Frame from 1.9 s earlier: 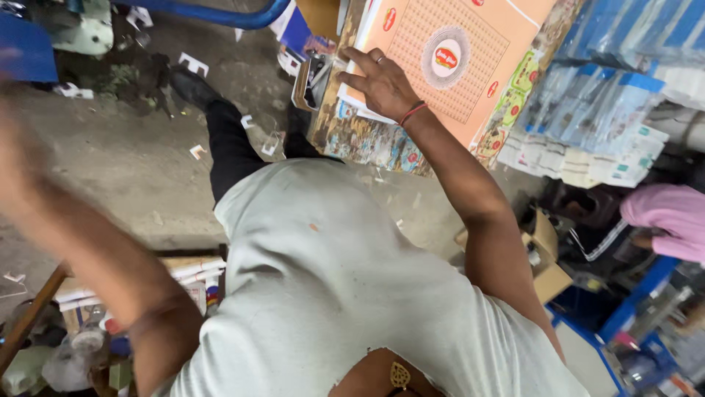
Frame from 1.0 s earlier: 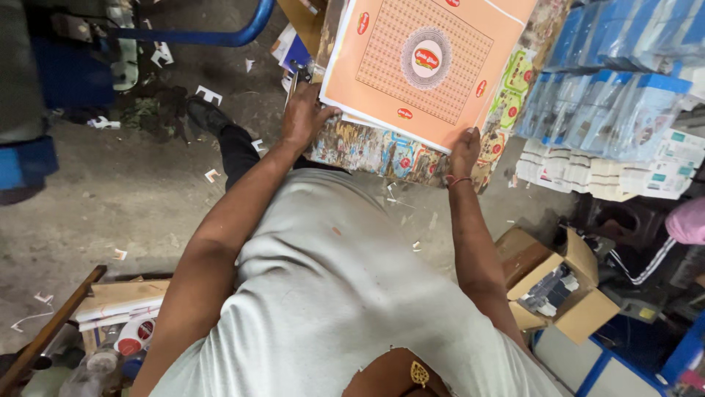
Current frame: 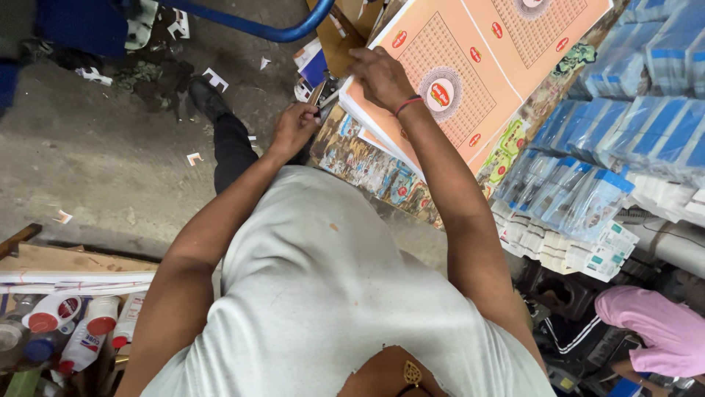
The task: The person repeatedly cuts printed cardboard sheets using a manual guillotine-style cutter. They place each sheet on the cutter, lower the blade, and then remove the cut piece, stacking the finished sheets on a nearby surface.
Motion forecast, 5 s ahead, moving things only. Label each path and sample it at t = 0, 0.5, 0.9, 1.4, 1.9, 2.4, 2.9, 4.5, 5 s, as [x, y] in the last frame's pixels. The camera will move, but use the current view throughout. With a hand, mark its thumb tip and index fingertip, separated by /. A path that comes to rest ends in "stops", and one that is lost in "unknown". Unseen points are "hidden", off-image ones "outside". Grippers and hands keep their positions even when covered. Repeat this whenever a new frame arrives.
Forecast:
peach printed cardboard sheet: [479, 55] [485, 55] [506, 39] outside outside hidden hidden hidden hidden
peach printed cardboard sheet: hidden hidden hidden [478, 42] [478, 42] [478, 42] [500, 75] outside hidden
left hand: [316, 119]/[315, 109] [365, 110]/[361, 101] [368, 102]/[365, 88] outside outside unknown
right hand: [366, 77]/[350, 70] [369, 76]/[355, 68] [395, 85]/[385, 65] [479, 95]/[494, 77] outside [423, 90]/[428, 71] [394, 79]/[383, 72] outside [444, 75]/[449, 58]

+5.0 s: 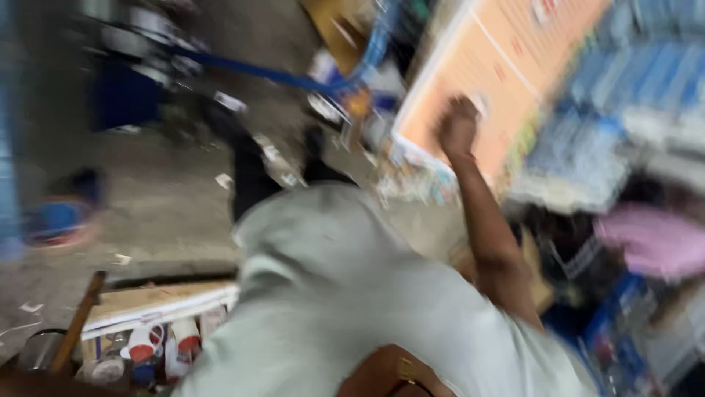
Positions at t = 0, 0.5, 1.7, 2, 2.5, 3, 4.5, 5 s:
peach printed cardboard sheet: [507, 61] [588, 128] outside outside hidden hidden hidden hidden
peach printed cardboard sheet: hidden hidden [495, 17] [495, 17] [495, 17] [525, 65] outside hidden
right hand: [449, 115]/[450, 100] [427, 122]/[418, 117] [454, 3]/outside outside [423, 81]/[426, 60] [430, 93]/[418, 87] outside [470, 62]/[473, 31]

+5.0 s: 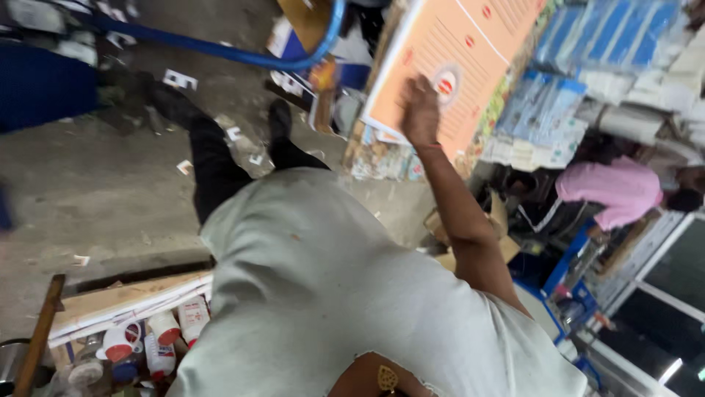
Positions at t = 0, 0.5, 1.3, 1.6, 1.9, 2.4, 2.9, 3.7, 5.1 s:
peach printed cardboard sheet: [463, 53] [501, 82] [459, 27] [466, 56] [478, 70] [478, 58] [473, 54] outside hidden
peach printed cardboard sheet: hidden hidden hidden hidden hidden hidden hidden [441, 82] [471, 57]
right hand: [407, 100]/[406, 77] [384, 113]/[375, 111] [460, 127]/[463, 134] [397, 116]/[401, 119] [365, 119]/[351, 116] [364, 118]/[355, 114] [368, 113]/[350, 103] [445, 100]/[445, 72] [370, 96]/[355, 90]

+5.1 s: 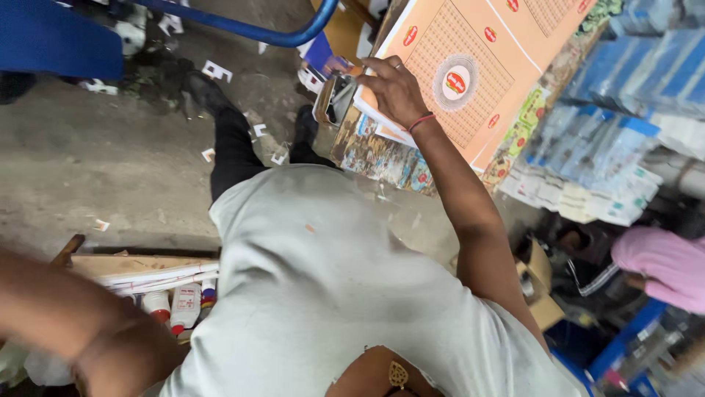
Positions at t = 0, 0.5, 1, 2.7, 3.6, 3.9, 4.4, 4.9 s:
peach printed cardboard sheet: [479, 55] [475, 4] [479, 16] hidden hidden hidden hidden hidden
peach printed cardboard sheet: hidden hidden [391, 125] [511, 24] [495, 33] [492, 21] [488, 10] [492, 17]
right hand: [376, 89]/[361, 82] [355, 75]/[341, 60] [477, 96]/[487, 75] [390, 64]/[377, 59] [455, 108]/[460, 117] [410, 91]/[417, 97] [350, 70]/[336, 65] [362, 68]/[349, 59]

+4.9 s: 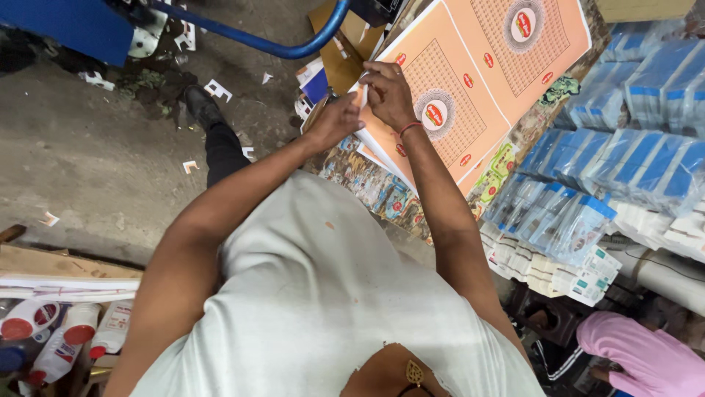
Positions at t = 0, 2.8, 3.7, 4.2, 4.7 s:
peach printed cardboard sheet: [478, 69] hidden outside hidden hidden
peach printed cardboard sheet: hidden [492, 61] outside [481, 3] outside
left hand: [359, 124]/[358, 102] [337, 55]/[346, 28] unknown
right hand: [369, 88]/[360, 77] [386, 72]/[379, 63] [360, 54]/[380, 36] [378, 65]/[401, 39] [389, 62]/[410, 43]

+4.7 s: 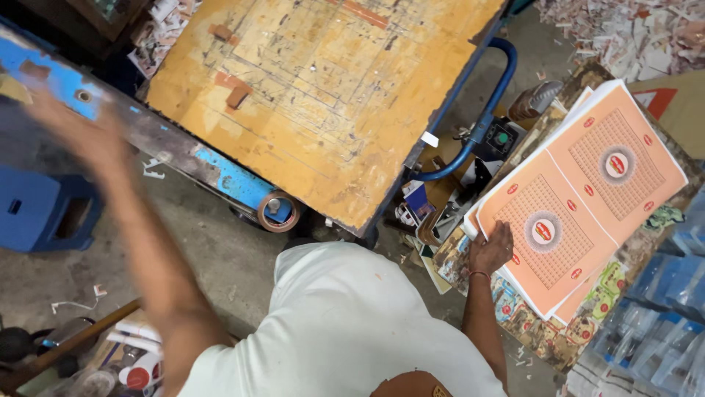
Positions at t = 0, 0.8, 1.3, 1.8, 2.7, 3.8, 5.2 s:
peach printed cardboard sheet: [580, 198] [584, 213] [559, 218] [552, 219] [515, 145] outside [286, 94]
left hand: [77, 95]/[18, 78] [371, 206]/[366, 175] [477, 234]/[469, 228] [445, 226]/[452, 229] [401, 183]/[415, 162] [193, 50]/[181, 32] [308, 155]/[279, 136]
right hand: [482, 229]/[501, 218] [544, 262]/[549, 252] [484, 266]/[494, 252] [521, 310]/[510, 300] [495, 254]/[504, 241] [336, 141]/[334, 126] [379, 246]/[381, 211]

